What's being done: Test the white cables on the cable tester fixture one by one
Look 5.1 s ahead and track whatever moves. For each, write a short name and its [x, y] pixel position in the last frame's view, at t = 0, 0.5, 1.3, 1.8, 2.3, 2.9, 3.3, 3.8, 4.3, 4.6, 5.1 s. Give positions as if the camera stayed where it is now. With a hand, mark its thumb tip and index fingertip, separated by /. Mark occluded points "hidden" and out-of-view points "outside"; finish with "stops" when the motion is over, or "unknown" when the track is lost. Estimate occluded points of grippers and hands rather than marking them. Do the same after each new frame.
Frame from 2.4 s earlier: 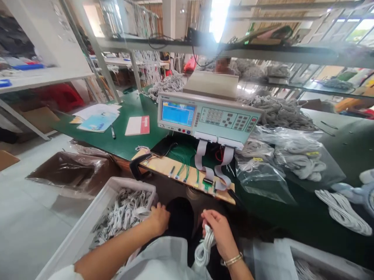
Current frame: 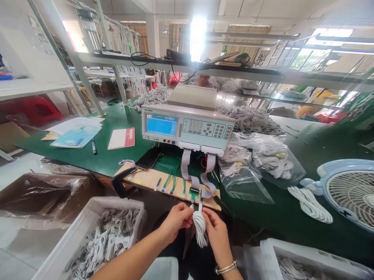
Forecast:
coiled white cable: [200, 227] [198, 226] [196, 220] [182, 243] hidden hidden hidden hidden hidden hidden hidden
coiled white cable: hidden hidden hidden hidden hidden [236, 269] [192, 227] [195, 238] [196, 237] [200, 226] [199, 222]
coiled white cable: hidden hidden hidden hidden hidden outside [212, 239] [210, 262] [212, 261] [215, 245] [212, 241]
left hand: [193, 208]/[189, 213] [192, 206]/[190, 213] [192, 195]/[197, 205] [189, 250]/[189, 224] [176, 267]/[182, 254] [232, 266]/[233, 242] [201, 232]/[195, 222] [199, 229]/[202, 229] [197, 220]/[195, 222] [195, 212]/[193, 216] [192, 207]/[189, 211]
right hand: [202, 214]/[200, 207] [203, 216]/[199, 212] [198, 204]/[194, 207] [193, 238]/[189, 241] outside [243, 275]/[238, 267] [200, 230]/[202, 229] [206, 226]/[204, 232] [201, 227]/[197, 225] [203, 213]/[198, 211] [202, 211]/[199, 208]

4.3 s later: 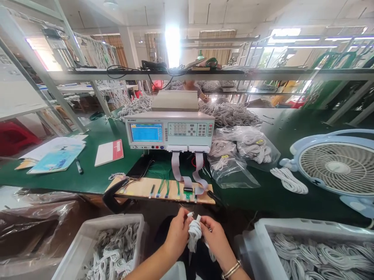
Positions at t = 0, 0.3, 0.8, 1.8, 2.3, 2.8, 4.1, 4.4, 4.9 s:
coiled white cable: [194, 233] [196, 222] [195, 218] [193, 216] [189, 222] hidden hidden hidden hidden
coiled white cable: [211, 250] [212, 236] [209, 232] [203, 223] [200, 230] [183, 235] [199, 223] [196, 221] [194, 221]
left hand: [192, 216]/[192, 219] [190, 209]/[190, 214] [187, 204]/[185, 209] [186, 196]/[193, 202] [184, 201]/[192, 201] [165, 262]/[165, 236] [192, 213]/[189, 213] [188, 209]/[188, 212] [188, 204]/[187, 210]
right hand: [197, 222]/[194, 221] [198, 209]/[193, 207] [197, 207]/[194, 205] [194, 203]/[191, 208] [190, 207]/[188, 212] [176, 215]/[176, 216] [195, 207]/[194, 209] [195, 205]/[193, 205] [197, 209]/[194, 203]

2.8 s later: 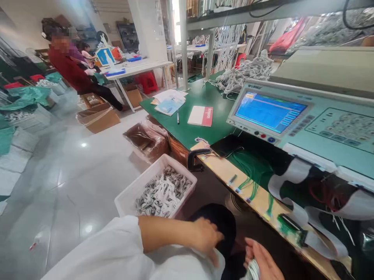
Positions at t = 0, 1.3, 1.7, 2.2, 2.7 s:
coiled white cable: [252, 271] outside outside outside outside
left hand: [218, 265]/[224, 239] outside/[285, 269] [292, 269]/[282, 264] [295, 262]/[283, 262] [293, 250]/[297, 265]
right hand: [253, 242]/[247, 237] outside/[299, 275] [310, 278]/[298, 267] outside/[306, 272] outside/[297, 271]

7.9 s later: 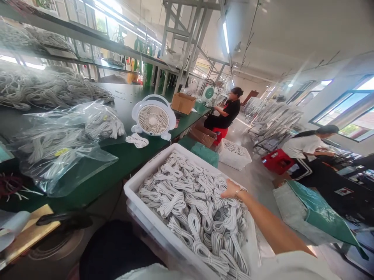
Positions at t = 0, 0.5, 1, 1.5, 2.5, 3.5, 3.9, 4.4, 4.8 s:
coiled white cable: hidden hidden [155, 166] outside outside outside outside outside outside
coiled white cable: hidden hidden [163, 172] [48, 265] [49, 262] [55, 264] [39, 267] [21, 267] outside
right hand: [223, 183]/[224, 180] [178, 189]/[173, 177] [155, 179]/[151, 171] [22, 275]/[12, 265] outside [10, 256]/[13, 255] outside outside outside

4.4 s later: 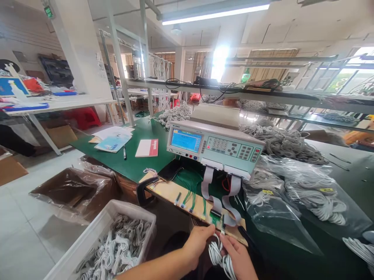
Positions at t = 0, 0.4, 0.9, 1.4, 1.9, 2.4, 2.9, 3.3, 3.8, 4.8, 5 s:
coiled white cable: [215, 252] [210, 262] hidden hidden hidden hidden hidden hidden hidden hidden hidden
coiled white cable: [228, 267] outside outside [210, 270] [227, 276] [219, 254] [219, 255] [219, 251] [216, 246] hidden hidden
left hand: [214, 223]/[222, 235] outside/[218, 244] outside/[195, 272] outside/[214, 262] [226, 275]/[225, 260] [210, 230]/[216, 242] [216, 235]/[212, 241] [213, 232]/[214, 238] [213, 222]/[218, 233] outside outside
right hand: [220, 235]/[217, 240] [214, 252]/[212, 264] [207, 239]/[202, 240] [217, 264]/[217, 263] [229, 256]/[226, 256] [223, 240]/[219, 240] [226, 249]/[222, 245] [227, 244]/[222, 244] [218, 232]/[213, 237] unknown

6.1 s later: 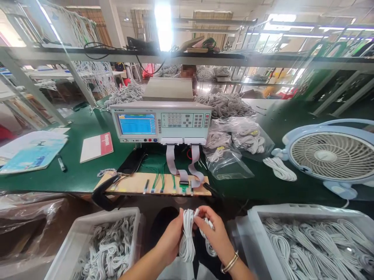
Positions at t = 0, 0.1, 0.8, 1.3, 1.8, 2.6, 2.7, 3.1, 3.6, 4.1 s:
coiled white cable: [188, 235] [189, 236] [198, 229] [193, 222] [194, 216] [191, 213] [193, 214] hidden hidden hidden
coiled white cable: [209, 240] [210, 231] [211, 237] [205, 228] [212, 241] [202, 220] [200, 224] [192, 239] [182, 227] [189, 232]
left hand: [184, 210]/[195, 213] [184, 211]/[192, 209] [189, 205]/[187, 209] [183, 201]/[182, 205] [184, 197]/[184, 203] [182, 190]/[189, 195] [182, 192]/[188, 196] [170, 229]/[170, 232] [185, 216]/[189, 210] [191, 219]/[193, 213]
right hand: [199, 217]/[196, 212] [200, 217]/[200, 217] [197, 202]/[193, 204] [194, 201]/[191, 199] [198, 207]/[195, 208] [190, 196]/[192, 204] [191, 198]/[193, 206] [177, 223]/[181, 230] [184, 210]/[182, 199] [195, 220]/[194, 207]

